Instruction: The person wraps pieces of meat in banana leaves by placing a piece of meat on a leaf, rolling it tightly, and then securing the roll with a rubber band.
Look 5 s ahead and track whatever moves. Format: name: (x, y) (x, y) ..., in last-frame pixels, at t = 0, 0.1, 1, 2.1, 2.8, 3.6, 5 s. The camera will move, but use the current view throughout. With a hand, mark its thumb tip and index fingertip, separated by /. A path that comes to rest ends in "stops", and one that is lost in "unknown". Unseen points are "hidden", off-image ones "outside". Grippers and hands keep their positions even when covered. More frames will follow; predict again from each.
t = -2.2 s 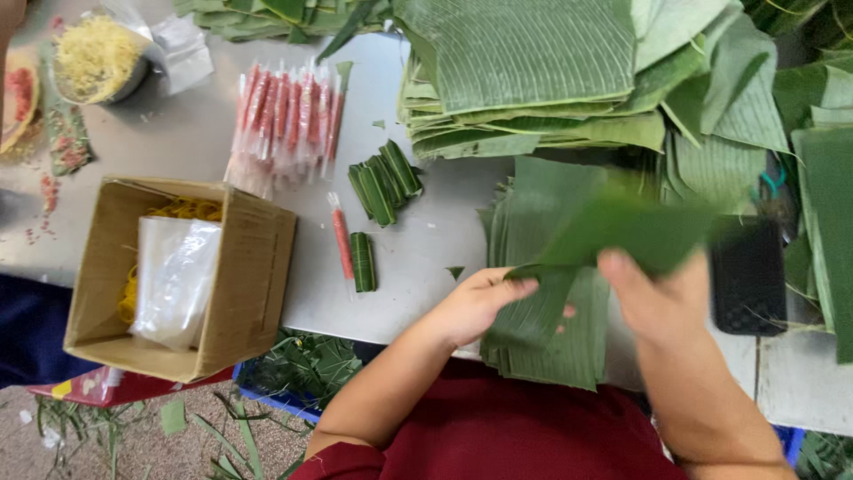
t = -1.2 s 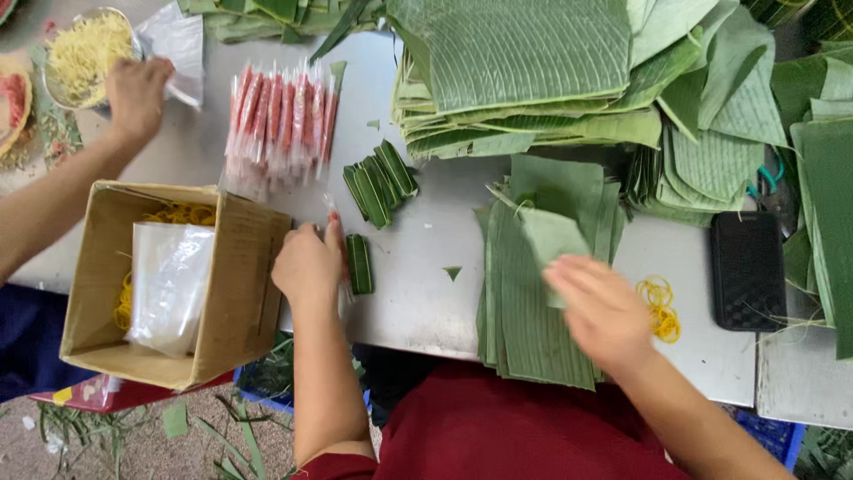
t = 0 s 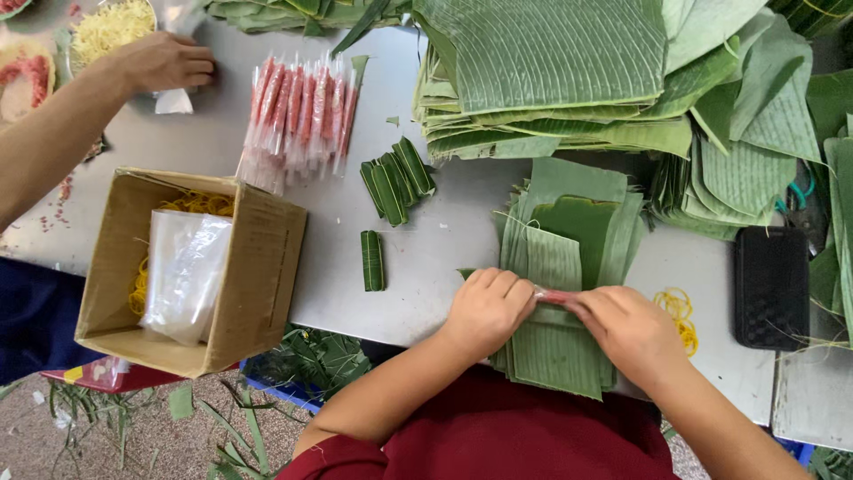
plastic-wrapped meat stick: (553, 296) (557, 295) (548, 254) hidden hidden hidden hidden
small banana leaf strip: (553, 267) (553, 267) (547, 246) hidden hidden hidden hidden
banana leaf wrapper: (566, 273) (566, 273) (566, 273) (568, 270) (568, 254) (563, 216) (583, 290)
left hand: (534, 292)/(523, 292) (544, 320)/(541, 294) (543, 351)/(549, 329) (541, 312)/(540, 291) (543, 267)/(544, 248) (548, 234)/(551, 200) (541, 357)/(562, 245)
right hand: (572, 311)/(577, 300) (569, 335)/(568, 298) (583, 282)/(568, 253) (559, 314)/(561, 289) (564, 273)/(567, 246) (563, 237)/(569, 208) (555, 346)/(590, 259)

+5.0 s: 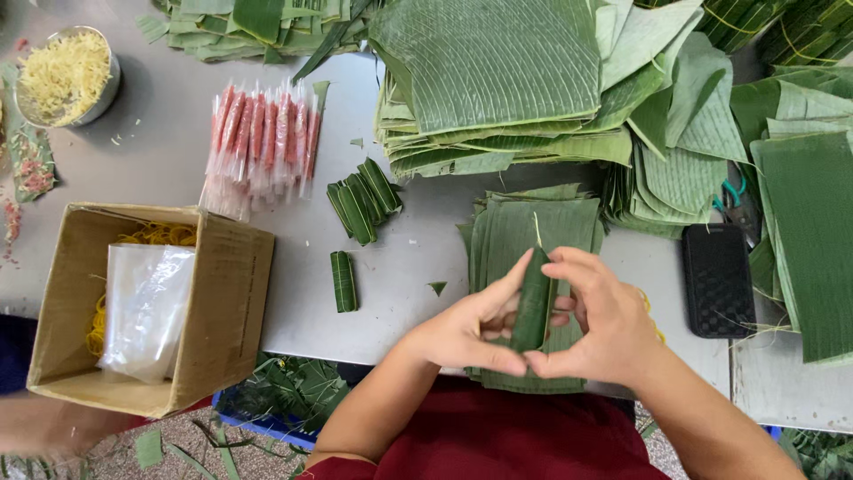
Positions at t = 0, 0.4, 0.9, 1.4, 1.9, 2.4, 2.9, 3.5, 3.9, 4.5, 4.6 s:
banana leaf wrapper: (533, 301) (533, 318) (526, 324) (529, 352) (531, 361) (520, 328) (542, 337) (566, 335) (524, 302) (515, 312) (510, 309)
yellow rubber band: hidden hidden hidden hidden hidden hidden hidden hidden hidden (601, 290) (631, 298)
left hand: (515, 363)/(529, 253) (519, 389)/(520, 262) (528, 344)/(531, 283) (533, 362)/(561, 321) (518, 365)/(552, 307) (509, 312)/(553, 301) (518, 371)/(547, 300) (566, 373)/(573, 283) (533, 352)/(524, 256) (512, 361)/(526, 265) (507, 358)/(523, 265)
right hand: (528, 351)/(554, 265) (528, 369)/(527, 297) (517, 360)/(498, 319) (533, 347)/(523, 344) (519, 375)/(505, 340) (505, 320)/(502, 293) (556, 304)/(541, 299) (619, 287)/(581, 284) (645, 291)/(647, 283) (617, 289)/(619, 282) (637, 300)/(642, 297)

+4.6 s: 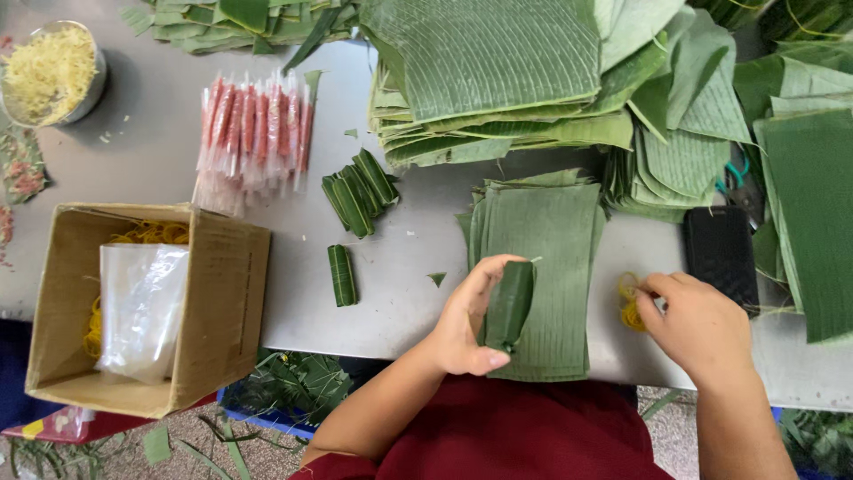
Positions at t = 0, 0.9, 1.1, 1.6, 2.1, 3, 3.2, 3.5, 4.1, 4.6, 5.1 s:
banana leaf wrapper: (509, 307) (493, 285) (501, 330) (516, 322) (508, 271) (570, 326) (553, 381) (394, 283) (434, 244) stops
yellow rubber band: (632, 291) (516, 277) (576, 252) (533, 270) (521, 287) (561, 341) (567, 392) hidden hidden hidden hidden
banded banana leaf roll: (343, 275) (343, 275) (343, 275) (343, 275) (343, 275) (343, 275) (343, 275) (334, 265) (318, 245) (339, 243) (361, 242)
bunch of banana leaf rolls: (360, 192) (360, 192) (360, 192) (360, 192) (360, 192) (360, 192) (360, 192) (360, 192) (360, 192) (374, 174) (370, 189)
left hand: (507, 358)/(521, 262) (480, 335)/(506, 249) (491, 384)/(501, 276) (520, 373)/(507, 270) (496, 305)/(521, 235) (593, 400)/(574, 288) (552, 462)/(573, 343) (420, 318)/(367, 247) (332, 250)/(292, 219) (367, 163)/(334, 151) (361, 170)/(354, 157)
right hand: (637, 293)/(642, 290) (530, 293)/(532, 290) (542, 272)/(535, 270) (546, 258)/(542, 274) (528, 339)/(536, 329) (604, 360)/(550, 304) (593, 330)/(559, 329) (538, 269)/(526, 262) (502, 106)/(508, 79) (398, 221)/(387, 189) (372, 231)/(377, 169)

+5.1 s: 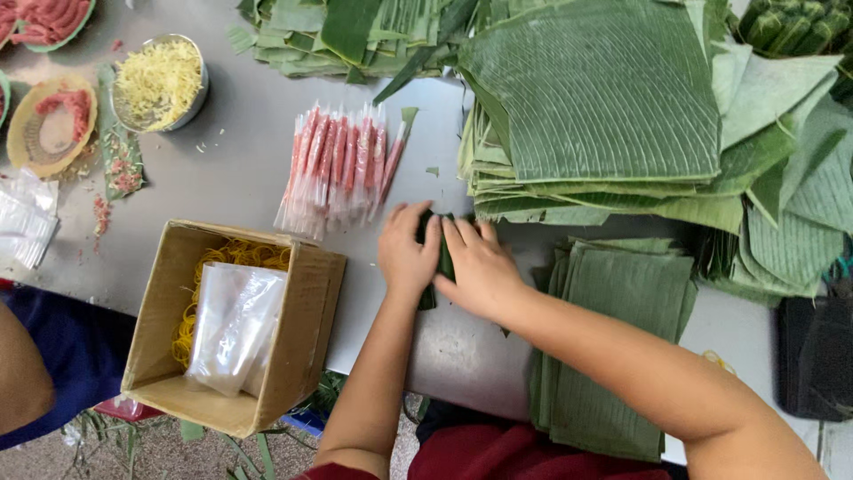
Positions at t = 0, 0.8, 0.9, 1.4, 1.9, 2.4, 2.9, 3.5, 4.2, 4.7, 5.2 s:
cardboard box with plastic bags: (232, 327) (232, 327) (232, 327) (232, 327) (232, 327) (209, 330) (212, 352) (235, 324) stops
bunch of plastic-wrapped meat sticks: (339, 165) (339, 165) (340, 164) (371, 146) (400, 257) (393, 248) stops
banded banana leaf roll: (426, 288) (475, 298) stops
bunch of banana leaf rolls: (446, 243) (509, 258) stops
large banana leaf: (606, 93) (606, 93) (606, 93) (606, 93) (606, 93) (607, 87) (696, 96) (578, 250) (599, 254) (615, 250) (637, 313)
left hand: (437, 220)/(431, 206) (348, 216)/(337, 194) (335, 212)/(313, 187) (364, 157)/(318, 128) (386, 264)/(339, 213) (289, 308)/(264, 280) (288, 309)/(251, 280) (551, 254)/(560, 243) (606, 306)/(609, 288) (610, 304)/(606, 279) (630, 333)/(633, 311)
right hand: (441, 282)/(452, 220) (407, 220)/(409, 198) (404, 202)/(413, 180) (370, 188)/(381, 140) (414, 305)/(422, 262) (577, 179)/(598, 134) outside (667, 360)/(645, 341) (629, 382)/(619, 402) outside outside

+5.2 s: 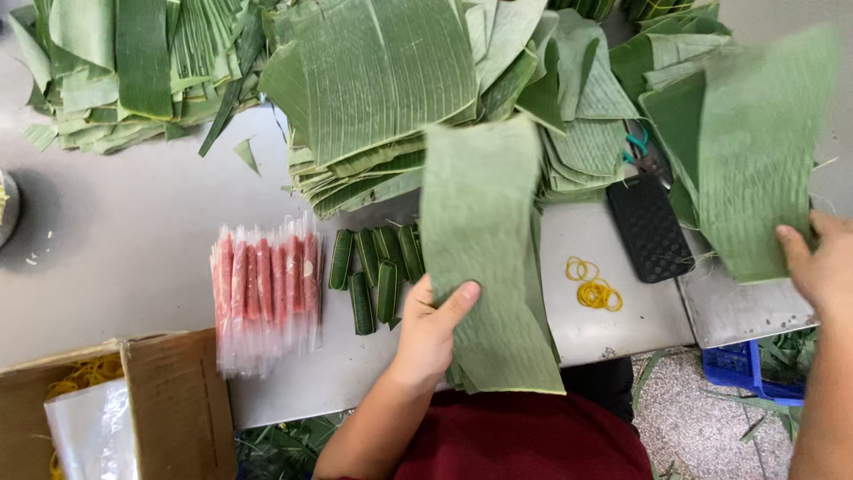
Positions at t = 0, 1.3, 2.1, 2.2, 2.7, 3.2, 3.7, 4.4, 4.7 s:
plastic-wrapped meat stick: hidden hidden hidden hidden (218, 265) (306, 263) (491, 307) hidden hidden
large banana leaf: (486, 260) (511, 335) (478, 382) (481, 367) (479, 268) (480, 269) (489, 281) (486, 267) (489, 270)
pale torn banana leaf half: (760, 153) (714, 190) stops
left hand: (468, 286)/(470, 263) (500, 355)/(529, 353) (488, 364)/(483, 356) (480, 378)/(468, 371) (219, 263)/(211, 272) (327, 290)/(326, 285) (455, 305)/(450, 315) (486, 304)/(481, 289) (490, 322)/(484, 303)
right hand: (780, 217)/(787, 217) (541, 273)/(516, 246) (477, 336)/(490, 318) (485, 334)/(479, 314) (489, 323)/(459, 304) (474, 339)/(464, 286) (528, 303)/(531, 317) (506, 304)/(496, 287) (508, 314)/(501, 293)

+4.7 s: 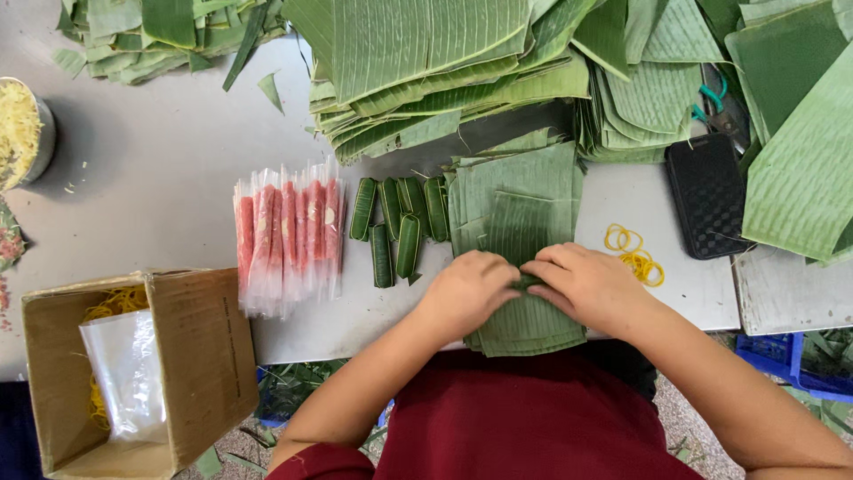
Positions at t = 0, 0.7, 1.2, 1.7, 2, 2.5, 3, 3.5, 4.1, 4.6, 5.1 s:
large banana leaf: (518, 243) (524, 226) (529, 272) (518, 273) hidden hidden hidden hidden hidden hidden hidden
banana leaf wrapper: (520, 251) (520, 251) (520, 251) (520, 251) (513, 253) (505, 231) (500, 210) (503, 280) (468, 247) (480, 290) (509, 313)
left hand: (514, 297)/(510, 277) (519, 284)/(513, 273) (520, 303)/(514, 293) (512, 295)/(510, 273) (502, 266)/(499, 249) (498, 243)/(491, 229) (494, 233)/(486, 199) (505, 288)/(505, 253) (445, 230)/(459, 222) (506, 289)/(490, 224) (501, 369)/(496, 244)
right hand: (535, 291)/(530, 268) (529, 254)/(525, 228) (542, 311)/(532, 284) (531, 295)/(528, 267) (526, 276)/(524, 256) (518, 249)/(515, 227) (519, 232)/(507, 203) (543, 263)/(522, 238) (585, 250)/(561, 250) (494, 370)/(485, 322) (520, 363)/(521, 277)

